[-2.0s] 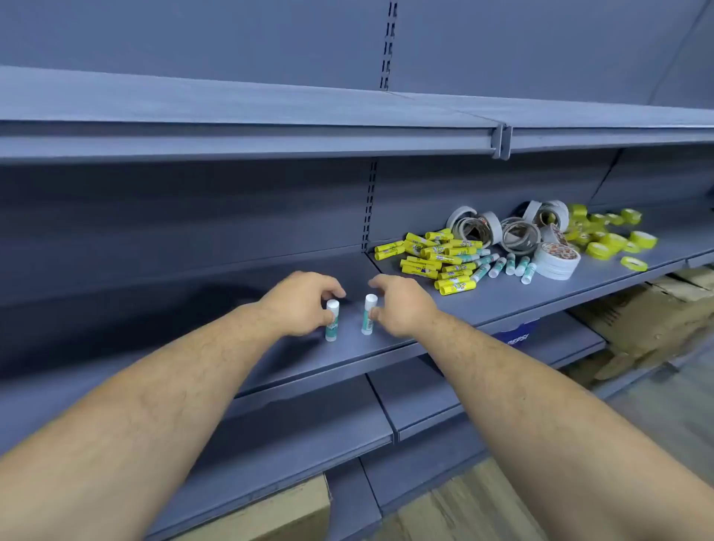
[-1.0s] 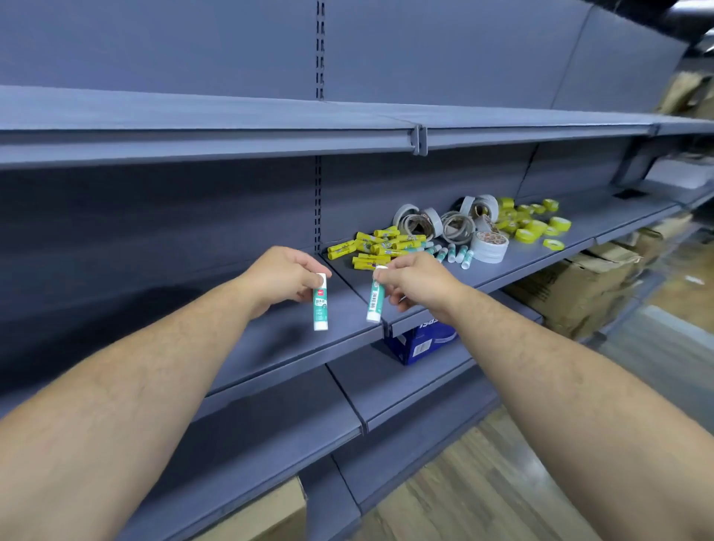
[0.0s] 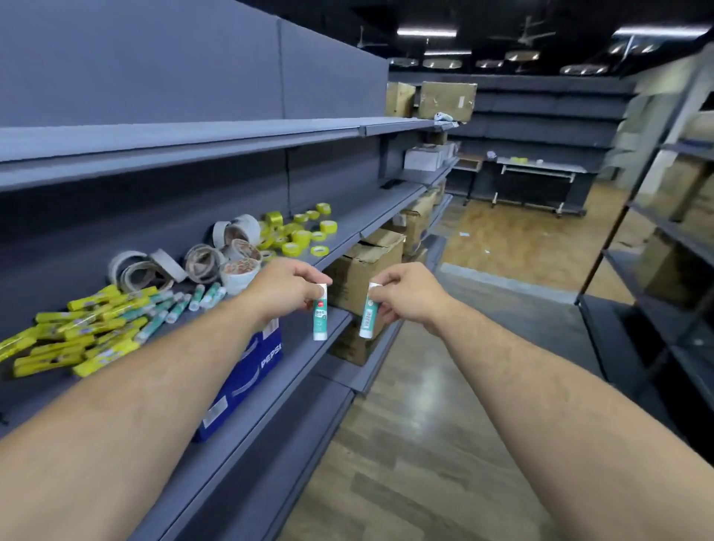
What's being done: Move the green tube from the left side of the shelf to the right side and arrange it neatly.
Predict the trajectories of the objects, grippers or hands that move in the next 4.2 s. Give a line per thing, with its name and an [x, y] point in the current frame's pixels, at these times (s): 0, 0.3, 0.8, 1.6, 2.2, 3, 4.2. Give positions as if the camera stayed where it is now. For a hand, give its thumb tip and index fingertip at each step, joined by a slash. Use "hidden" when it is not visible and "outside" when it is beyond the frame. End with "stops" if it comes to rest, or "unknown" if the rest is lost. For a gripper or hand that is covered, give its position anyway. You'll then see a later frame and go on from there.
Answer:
green glue stick with white cap: [320, 312] [406, 270] [450, 218] [463, 187] [443, 169] [396, 167] [385, 179]
green glue stick with white cap: [369, 311] [447, 273] [483, 223] [487, 187] [460, 166] [406, 165] [391, 171]
left hand: [318, 294]/[330, 285] [407, 255]/[414, 248] [450, 207]/[453, 204] [461, 180]/[465, 177] [440, 165]/[444, 162] [391, 165]/[394, 160] [382, 176]/[382, 174]
right hand: [372, 296]/[371, 296] [452, 261]/[450, 259] [486, 213]/[487, 213] [489, 180]/[489, 180] [461, 161]/[461, 162] [405, 161]/[405, 159] [390, 167]/[388, 165]

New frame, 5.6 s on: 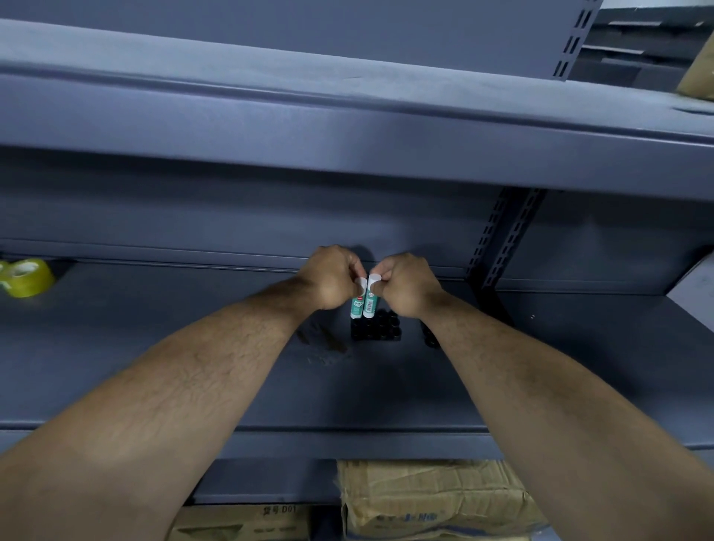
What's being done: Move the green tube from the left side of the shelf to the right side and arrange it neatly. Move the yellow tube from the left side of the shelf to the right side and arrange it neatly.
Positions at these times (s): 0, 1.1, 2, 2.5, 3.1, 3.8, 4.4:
left hand: [359, 290]/[363, 285] [286, 285]/[278, 230] outside unknown
right hand: [376, 286]/[370, 283] [321, 287]/[328, 257] outside outside outside outside outside

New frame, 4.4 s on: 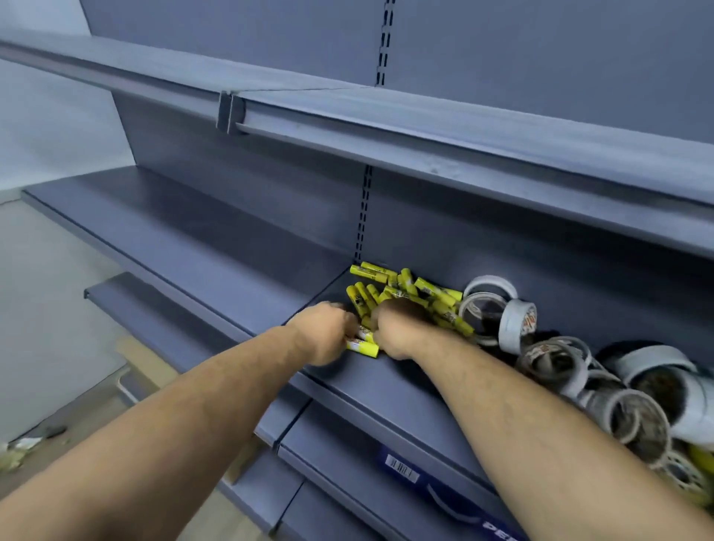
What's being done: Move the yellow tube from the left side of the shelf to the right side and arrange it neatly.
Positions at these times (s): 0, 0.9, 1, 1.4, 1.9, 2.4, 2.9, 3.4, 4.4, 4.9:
yellow glue stick: [360, 347] [332, 307] [331, 299] [325, 298] [330, 301] [398, 324] outside hidden hidden hidden
yellow glue stick: hidden [359, 289] [366, 289] [375, 297] [379, 285] [432, 326] outside hidden hidden hidden
left hand: [341, 337]/[349, 338] [314, 313]/[324, 306] [314, 310]/[325, 300] [319, 308]/[344, 275] [333, 287]/[342, 275] [398, 308]/[409, 298] [700, 461]/outside unknown
right hand: [382, 334]/[378, 329] [370, 305]/[374, 312] [377, 296]/[366, 290] [371, 306]/[359, 287] [366, 300]/[369, 279] [427, 299]/[438, 297] outside unknown

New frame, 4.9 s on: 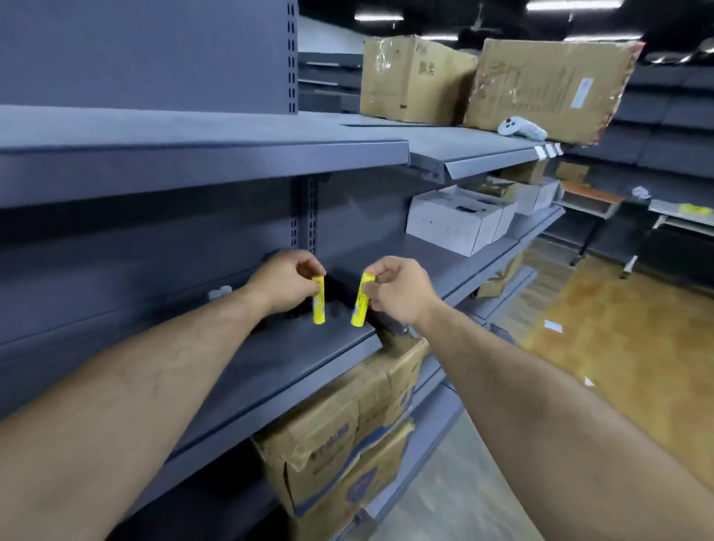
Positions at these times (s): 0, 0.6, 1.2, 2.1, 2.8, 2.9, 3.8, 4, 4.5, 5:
yellow glue stick: [319, 300] [281, 272] [281, 280] [279, 283] [280, 281] [280, 281] [284, 282] [284, 282] [284, 282] hidden
yellow glue stick: [363, 300] [315, 259] [305, 255] [298, 265] [292, 273] [292, 273] [293, 279] [293, 279] [293, 279] hidden
left hand: [316, 290]/[323, 281] [277, 259]/[284, 252] [273, 273]/[278, 265] [270, 277]/[275, 268] [276, 278]/[275, 268] [277, 278]/[277, 268] [275, 271]/[272, 265] [266, 271]/[236, 240] [63, 423]/outside unknown
right hand: [369, 289]/[367, 284] [312, 252]/[312, 246] [297, 250]/[297, 241] [289, 260]/[287, 252] [283, 270]/[283, 264] [284, 272]/[283, 266] [293, 267]/[278, 252] [273, 264]/[257, 243] [116, 380]/[80, 353] unknown

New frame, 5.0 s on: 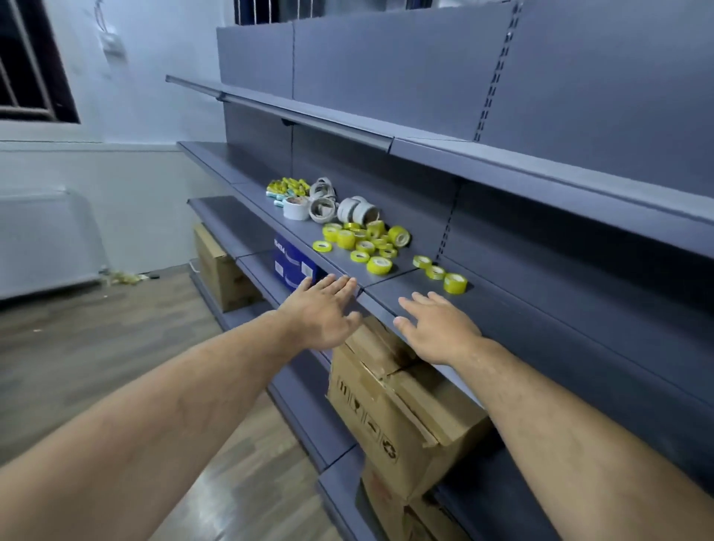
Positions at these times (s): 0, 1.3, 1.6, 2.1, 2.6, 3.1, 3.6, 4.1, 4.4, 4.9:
yellow glue stick: hidden [272, 189] [272, 189] [272, 189] [267, 190] [258, 175] [261, 174] [259, 172] [263, 169] [275, 168]
yellow glue stick: hidden hidden hidden [285, 200] [285, 200] [285, 192] [292, 185] [289, 186] [291, 185] [298, 190]
left hand: [363, 311]/[358, 274] [222, 174]/[223, 163] [237, 170]/[239, 161] [258, 181]/[261, 184] [260, 187]/[260, 189] [260, 174]/[261, 170] [264, 167]/[270, 166] [255, 174]/[267, 174] [260, 171]/[267, 169] [275, 172]/[278, 167]
right hand: [399, 316]/[404, 295] [251, 187]/[255, 190] [271, 186]/[271, 190] [285, 190]/[283, 190] [276, 187]/[278, 188] [274, 180]/[275, 172] [279, 173]/[283, 169] [280, 173]/[277, 173] [283, 174]/[279, 168] [286, 174]/[287, 168]

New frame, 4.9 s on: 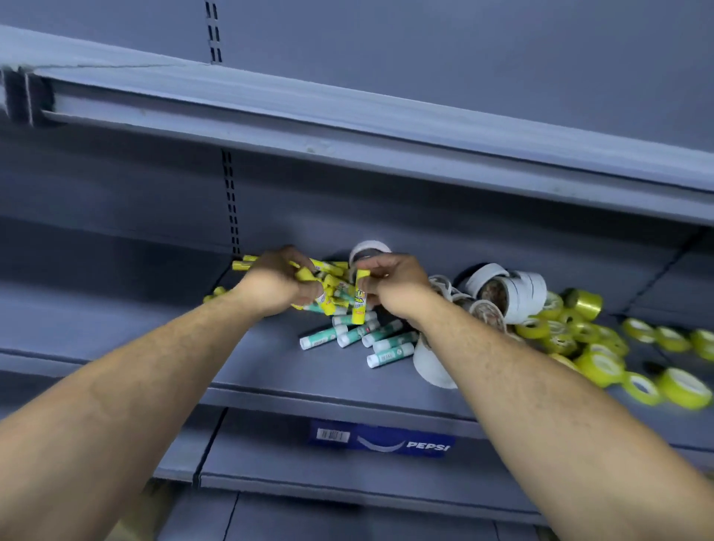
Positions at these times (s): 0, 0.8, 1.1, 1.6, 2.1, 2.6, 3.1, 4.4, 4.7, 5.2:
yellow glue stick: [306, 279] outside outside outside outside outside outside outside outside outside
yellow glue stick: [360, 297] outside outside outside outside outside outside outside outside outside
left hand: [320, 292]/[312, 274] outside outside outside outside outside outside outside outside outside
right hand: [359, 285]/[355, 271] outside outside outside outside outside outside outside outside outside

